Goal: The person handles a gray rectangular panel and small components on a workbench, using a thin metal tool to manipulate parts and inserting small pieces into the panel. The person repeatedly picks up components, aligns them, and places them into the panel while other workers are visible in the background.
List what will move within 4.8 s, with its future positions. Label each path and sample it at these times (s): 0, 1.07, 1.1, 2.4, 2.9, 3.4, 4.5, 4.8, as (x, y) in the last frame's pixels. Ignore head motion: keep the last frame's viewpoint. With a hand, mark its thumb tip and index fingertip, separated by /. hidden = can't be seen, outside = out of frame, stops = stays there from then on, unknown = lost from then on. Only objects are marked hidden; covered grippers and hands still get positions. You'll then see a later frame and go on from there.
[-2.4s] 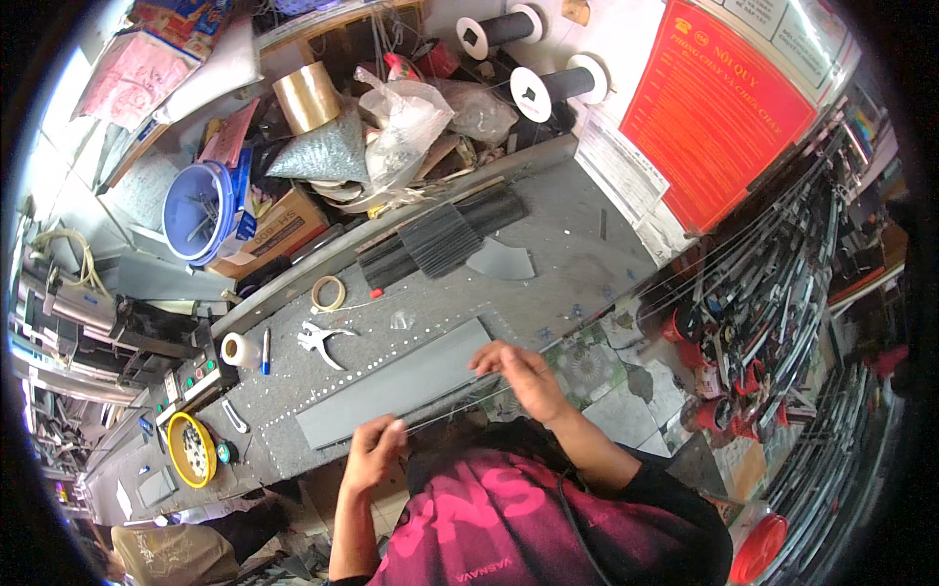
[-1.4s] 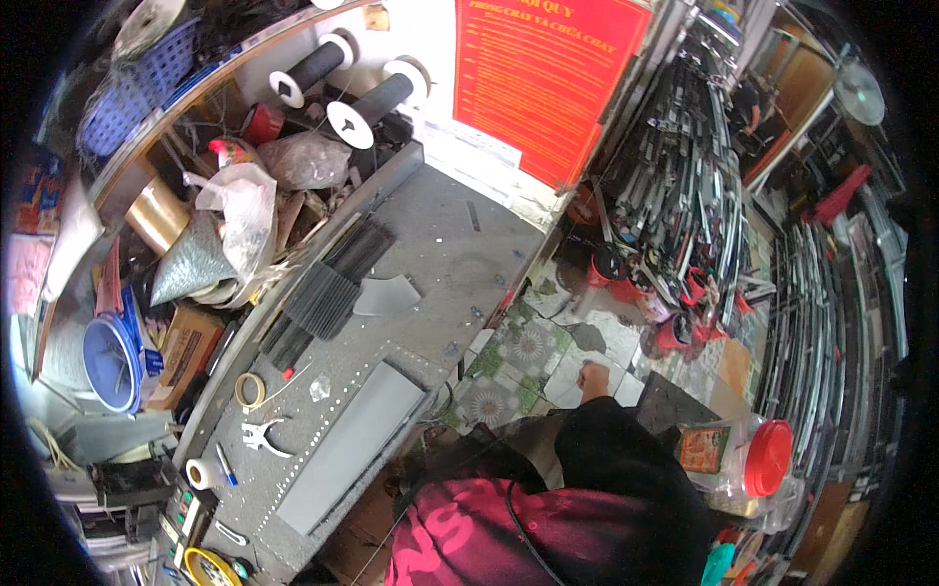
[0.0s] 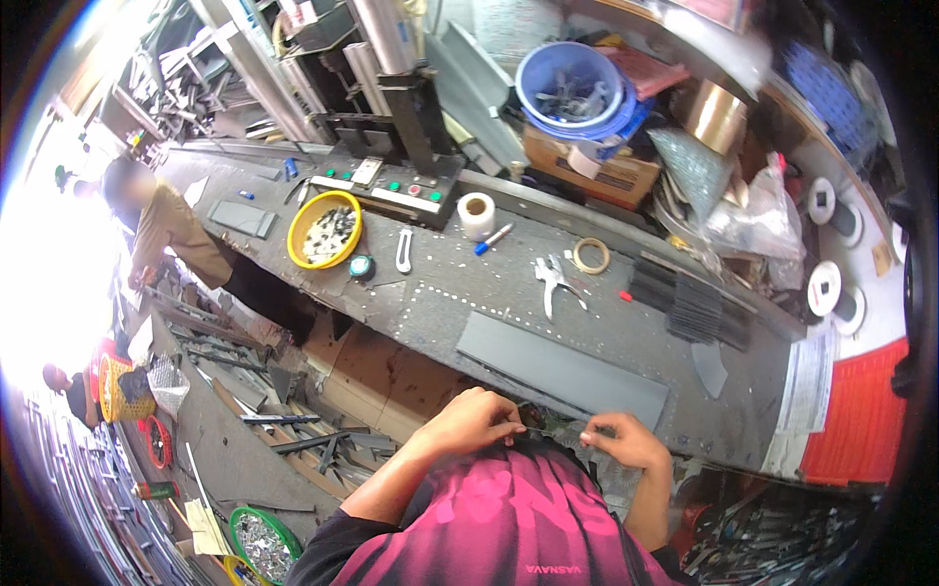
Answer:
thin gray cord: (555, 429) (516, 381) (517, 381) (391, 309) (402, 315) (404, 316) (421, 328) (424, 331)
small clear plastic clip: hidden (319, 261) (313, 259) (395, 304) (399, 309) (402, 311) (421, 323) (426, 325)
left hand: (521, 430)/(515, 430) (334, 268)/(331, 266) (323, 262)/(319, 258) (383, 294)/(400, 302) (387, 297)/(404, 306) (389, 297)/(403, 310) (413, 322)/(423, 318) (417, 325)/(428, 322)
right hand: (579, 439)/(583, 442) (516, 366)/(520, 379) (519, 364)/(523, 378) (395, 320)/(400, 323) (404, 322)/(408, 317) (406, 326)/(411, 322) (420, 335)/(427, 335) (421, 336)/(431, 336)

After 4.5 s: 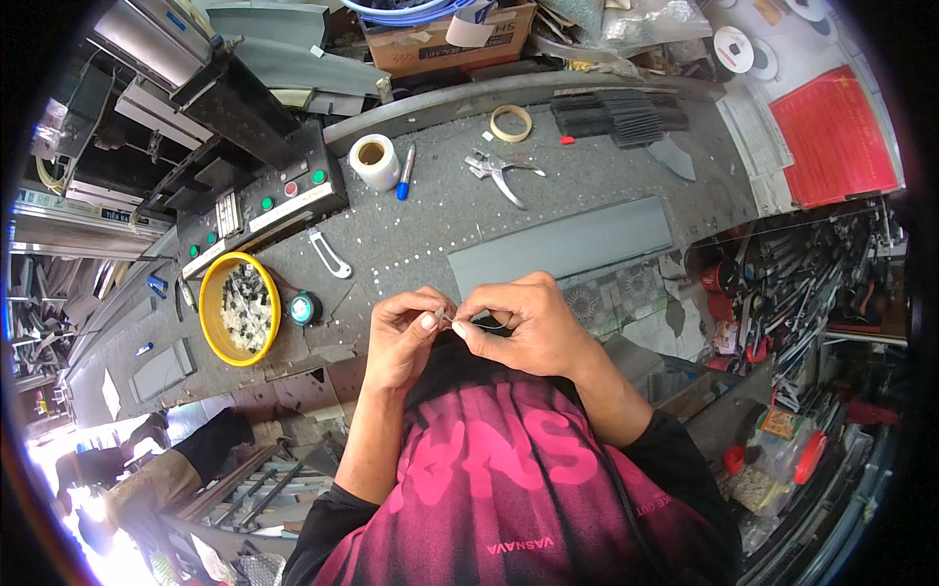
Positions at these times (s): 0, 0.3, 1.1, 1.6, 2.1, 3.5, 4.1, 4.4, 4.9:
small clear plastic clip: (442, 315) (449, 312) (487, 295) (494, 297) stops
left hand: (434, 323)/(439, 308) (440, 321)/(446, 308) (479, 307)/(483, 290) (492, 300)/(494, 296) (495, 306)/(493, 300) (508, 305)/(500, 301) stops
right hand: (459, 330)/(467, 322) (463, 330)/(471, 320) (498, 291)/(484, 310) (499, 292)/(502, 301) (505, 297)/(512, 298) (510, 291)/(516, 286) (512, 293)/(516, 286) stops

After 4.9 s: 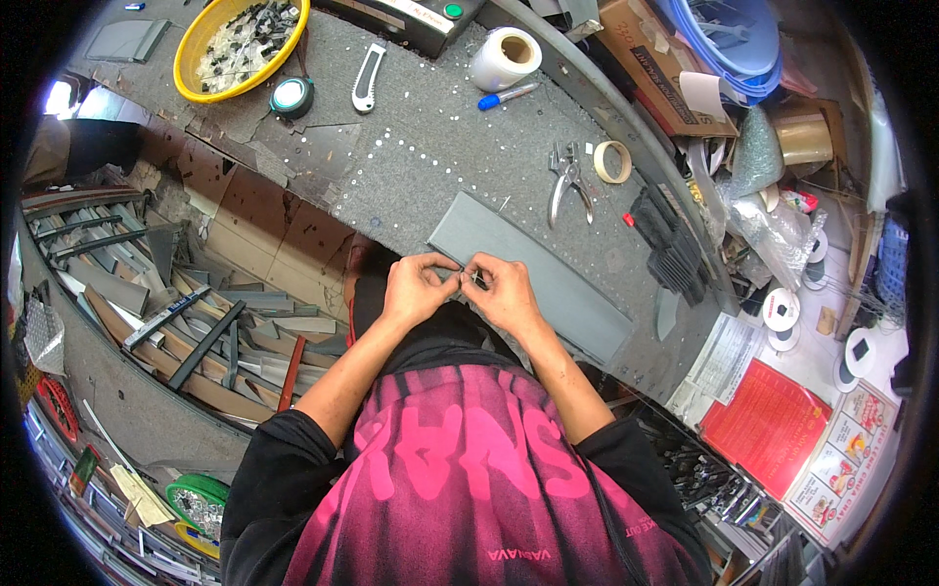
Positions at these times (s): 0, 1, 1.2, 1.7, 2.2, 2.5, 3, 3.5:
thin gray cord: hidden hidden hidden hidden hidden (462, 297) (439, 288) (474, 236)
left hand: (457, 279)/(452, 271) (455, 279)/(452, 271) (455, 279)/(452, 271) (457, 282)/(454, 270) (456, 284)/(450, 275) (442, 299)/(438, 292) (432, 291)/(426, 296) (432, 275)/(434, 266)
right hand: (463, 279)/(472, 275) (465, 281)/(471, 278) (463, 283)/(470, 277) (463, 279)/(471, 274) (464, 287)/(475, 270) (477, 302)/(485, 290) (442, 296)/(443, 301) (492, 219)/(500, 219)

